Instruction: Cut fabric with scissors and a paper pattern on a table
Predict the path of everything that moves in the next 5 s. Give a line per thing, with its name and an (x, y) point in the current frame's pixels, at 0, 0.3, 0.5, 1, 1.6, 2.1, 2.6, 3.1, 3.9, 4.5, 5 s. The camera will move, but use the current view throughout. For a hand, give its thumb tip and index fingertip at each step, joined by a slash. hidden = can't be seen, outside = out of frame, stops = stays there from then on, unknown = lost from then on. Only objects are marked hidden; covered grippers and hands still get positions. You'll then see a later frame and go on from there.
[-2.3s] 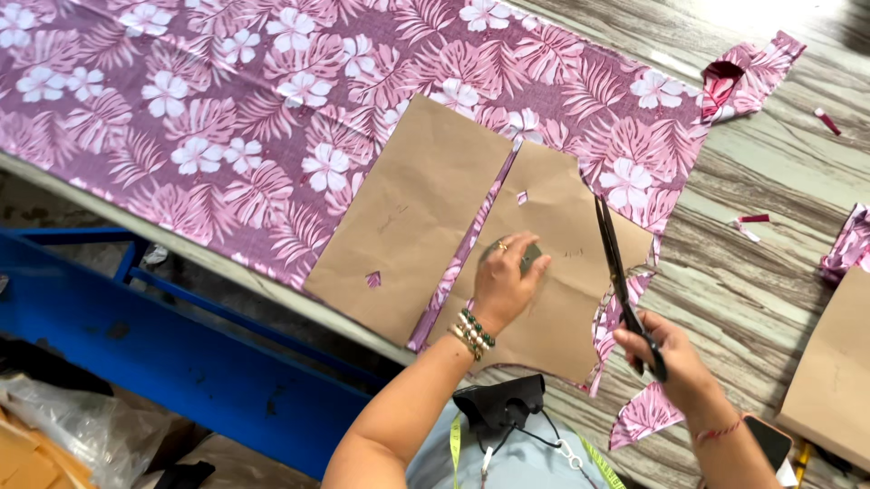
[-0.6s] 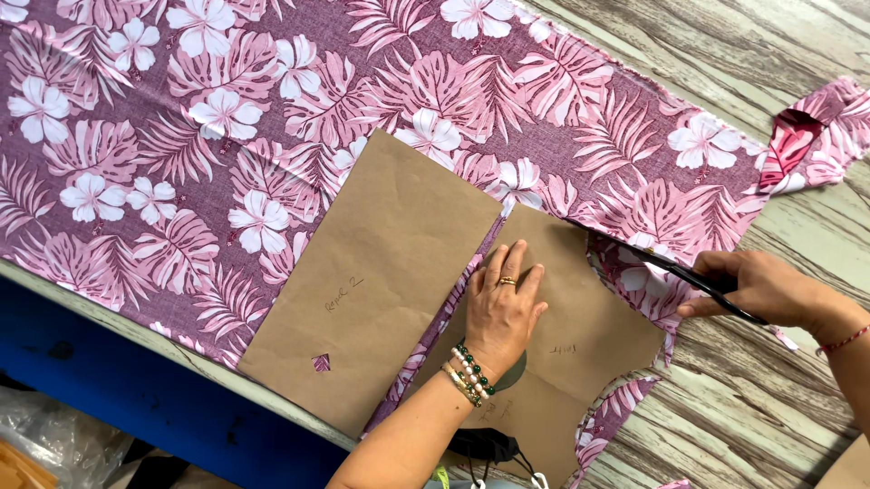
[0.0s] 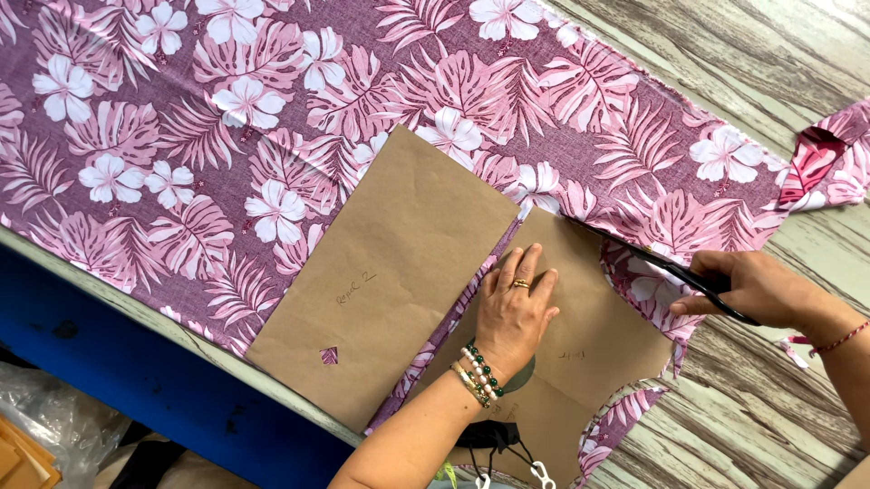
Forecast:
black scissors: (673, 269) (666, 263) (658, 258) (643, 251) (636, 259) (565, 316) (533, 303) (517, 303) (513, 301) outside outside
round metal weight: (521, 372) (521, 372) (521, 372) (521, 372) (521, 372) (521, 372) (521, 372) (521, 372) (521, 372) (512, 379) (510, 350)
left hand: (553, 310)/(553, 274) (552, 308)/(551, 275) (552, 309)/(551, 276) (551, 309)/(550, 278) (551, 311)/(551, 280) (454, 328)/(448, 309) (429, 329)/(425, 311) (428, 329)/(426, 310) (431, 333)/(429, 313) (515, 406)/(510, 376) (510, 365)/(508, 350)
right hand: (674, 311)/(715, 295) (663, 307)/(706, 292) (660, 303)/(705, 285) (644, 295)/(691, 276) (638, 303)/(677, 296) (574, 346)/(565, 363) (531, 311)/(523, 340) (507, 307)/(500, 334) (500, 302)/(497, 328) outside outside

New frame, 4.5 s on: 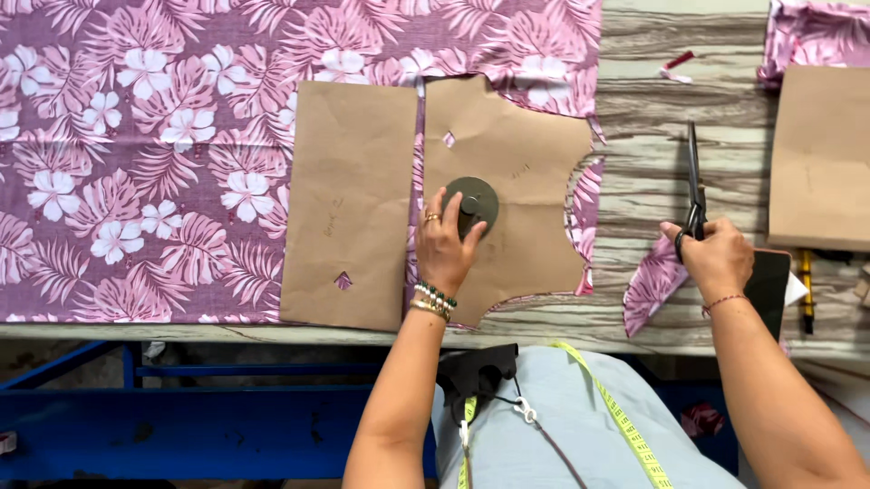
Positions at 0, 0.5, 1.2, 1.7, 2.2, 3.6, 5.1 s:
round metal weight: (470, 206) (470, 205) (589, 203) (638, 185) (654, 172) (645, 172) (645, 172)
small pink floral fabric scrap: (585, 211) (585, 211) (586, 253) (592, 270) (719, 193) (716, 179) (716, 179)
left hand: (479, 218)/(460, 195) (474, 212)/(464, 199) (595, 216)/(583, 198) (638, 197)/(629, 181) (653, 188)/(647, 174) (444, 286)/(413, 272) (448, 273)/(460, 256)
right hand: (664, 222)/(693, 238) (669, 241)/(700, 224) (599, 253)/(604, 238) (607, 257)/(607, 251) (758, 203)/(764, 200) (559, 264)/(571, 244) (570, 340)/(570, 333)

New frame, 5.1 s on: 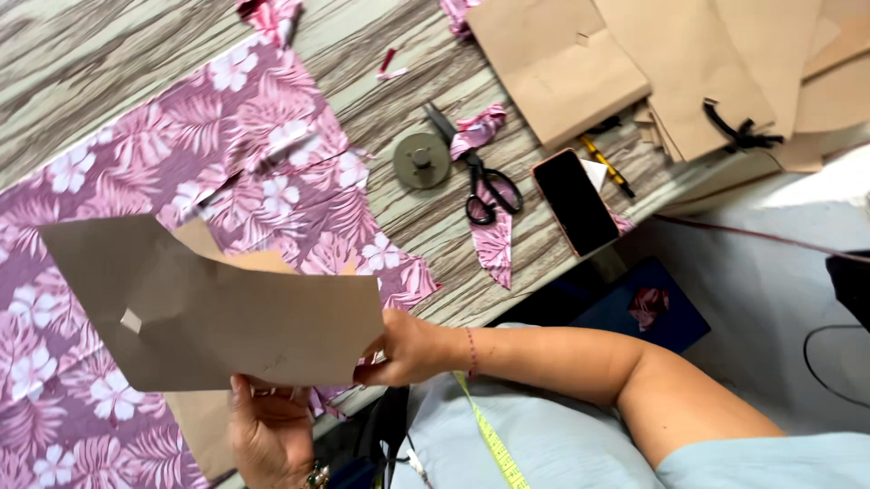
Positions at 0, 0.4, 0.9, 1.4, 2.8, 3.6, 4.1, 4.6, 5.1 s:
brown paper bodice pattern: (217, 310) (159, 343) (187, 391) (182, 403) (189, 394) stops
crescent-shaped paper pattern: hidden hidden hidden (519, 74) (510, 90) (364, 236) (379, 233) (376, 232) (402, 224)
large rectangular brown paper pattern: (557, 61) (557, 61) (555, 47) outside (505, 85) stops
left hand: (230, 384)/(247, 357) (194, 393)/(183, 395) (206, 429)/(202, 427) (205, 437)/(201, 436) (246, 405)/(209, 426) (352, 269)/(339, 254) (370, 252)/(352, 241) (365, 248)/(346, 237) (375, 250)/(360, 236)
right hand: (351, 374)/(336, 373) (391, 299)/(377, 285) (540, 140)/(556, 102) (655, 46)/(646, 37) (503, 117)/(532, 90) (370, 250)/(369, 223) (421, 233)/(422, 219) (400, 264)/(395, 254) (402, 255)/(403, 237)

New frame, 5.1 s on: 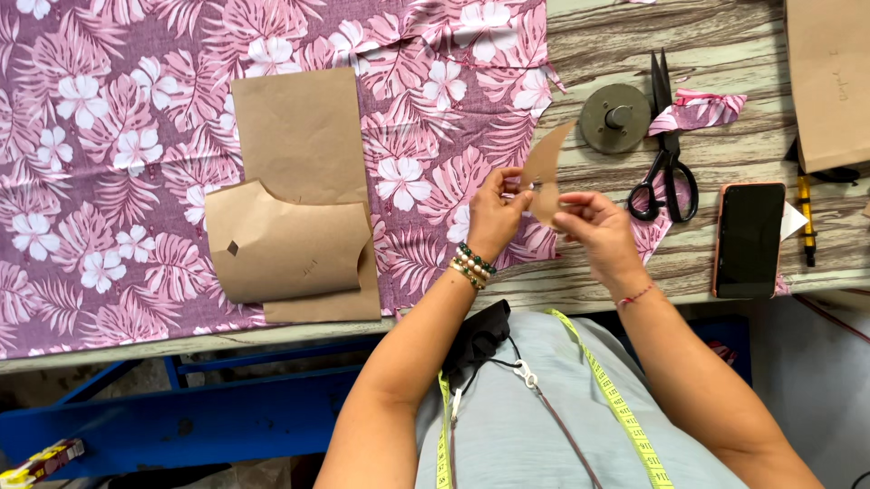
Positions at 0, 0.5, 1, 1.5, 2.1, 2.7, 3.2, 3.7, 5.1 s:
crescent-shaped paper pattern: (544, 174) (673, 169) (673, 169) (673, 169) (673, 169) (673, 169) (673, 169) (673, 169) (672, 153)
cut floral fabric bodice piece: (446, 170) (455, 171) (470, 181) (468, 184) (466, 185) (469, 185) (462, 180) (472, 175) (467, 168)
left hand: (525, 195)/(517, 173) (503, 271)/(501, 276) (470, 309)/(462, 294) (455, 297)/(447, 299) (524, 293)/(510, 276) (529, 277)/(514, 268) (445, 266)/(445, 259) (406, 163)/(410, 148) (418, 199)/(407, 190)
right hand: (558, 215)/(565, 197) (621, 221)/(618, 220) (562, 268)/(562, 263) (552, 270)/(551, 266) (551, 267)/(551, 260) (546, 256)/(542, 250) (544, 230)/(536, 221) (529, 127)/(523, 114) (654, 180)/(690, 174)

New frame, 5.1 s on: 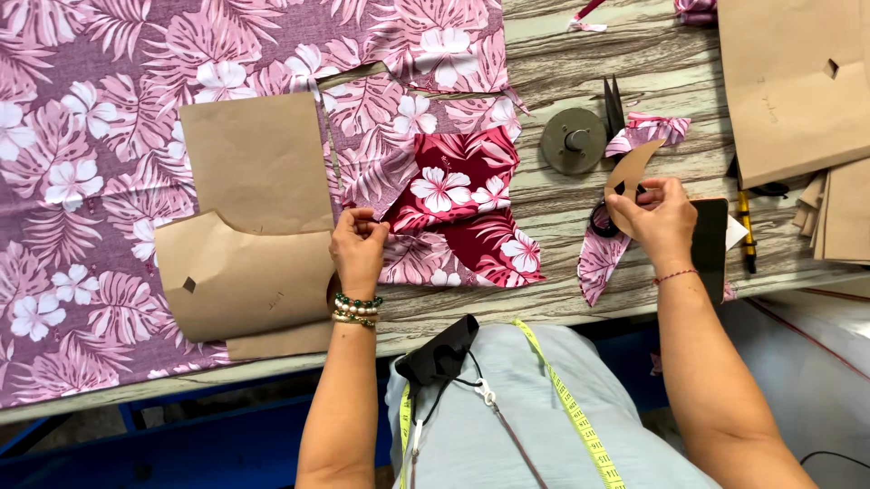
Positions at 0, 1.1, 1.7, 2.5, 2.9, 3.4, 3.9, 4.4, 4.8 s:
black scissors: (616, 160) (628, 168) (497, 259) (469, 239) (468, 235) (469, 235) (470, 236) (473, 235) (482, 235)
crescent-shaped paper pattern: (627, 174) (682, 145) stops
left hand: (385, 225)/(373, 217) (392, 245)/(374, 233) (377, 235)/(376, 236) (386, 258)/(375, 234) (387, 259)/(374, 237) (388, 262)/(384, 262) (385, 266)/(385, 264) (386, 266)/(384, 266) (378, 257)/(377, 261)
right hand: (612, 200)/(643, 192) (646, 193)/(644, 197) (531, 279)/(541, 271) (496, 259)/(509, 246) (498, 258)/(509, 238) (497, 258)/(507, 235) (498, 258)/(507, 234) (501, 256)/(509, 231) (506, 254)/(518, 233)

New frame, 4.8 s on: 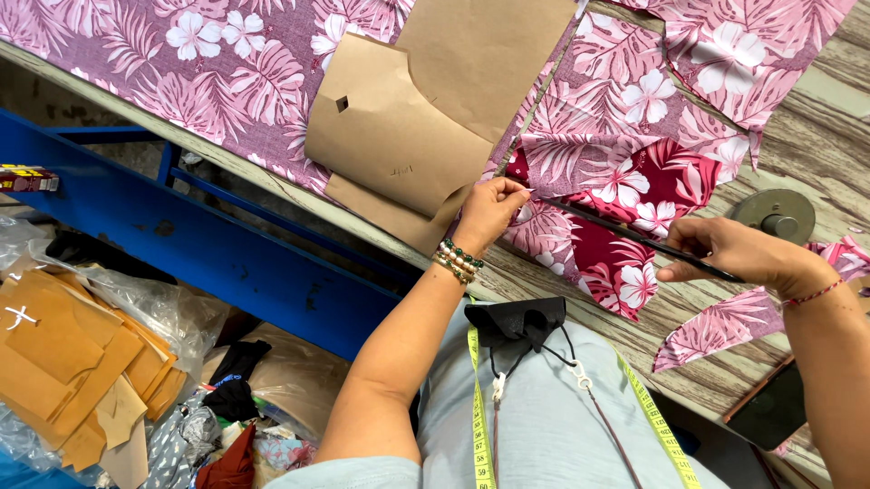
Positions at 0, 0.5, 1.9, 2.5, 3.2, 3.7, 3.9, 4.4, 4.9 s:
black scissors: (646, 242) (639, 242) (812, 287) stops
cut floral fabric bodice piece: (614, 174) (613, 173) (613, 166) (615, 173) (605, 192) (603, 189) stops
left hand: (527, 193)/(523, 197) (530, 194)/(527, 203) (532, 286)/(508, 284) (559, 252)/(559, 256) (560, 217)/(571, 189) (555, 186)/(558, 182) (556, 176)/(558, 175) (617, 38)/(620, 33) (614, 21)/(616, 18)
right hand: (659, 273)/(683, 264) (652, 277)/(674, 265) (764, 291)/(783, 318) (695, 293)/(711, 289) (708, 205)/(721, 199) (708, 185)/(713, 179) (717, 183)/(723, 179) (748, 163)/(763, 152) (752, 162)/(766, 153)

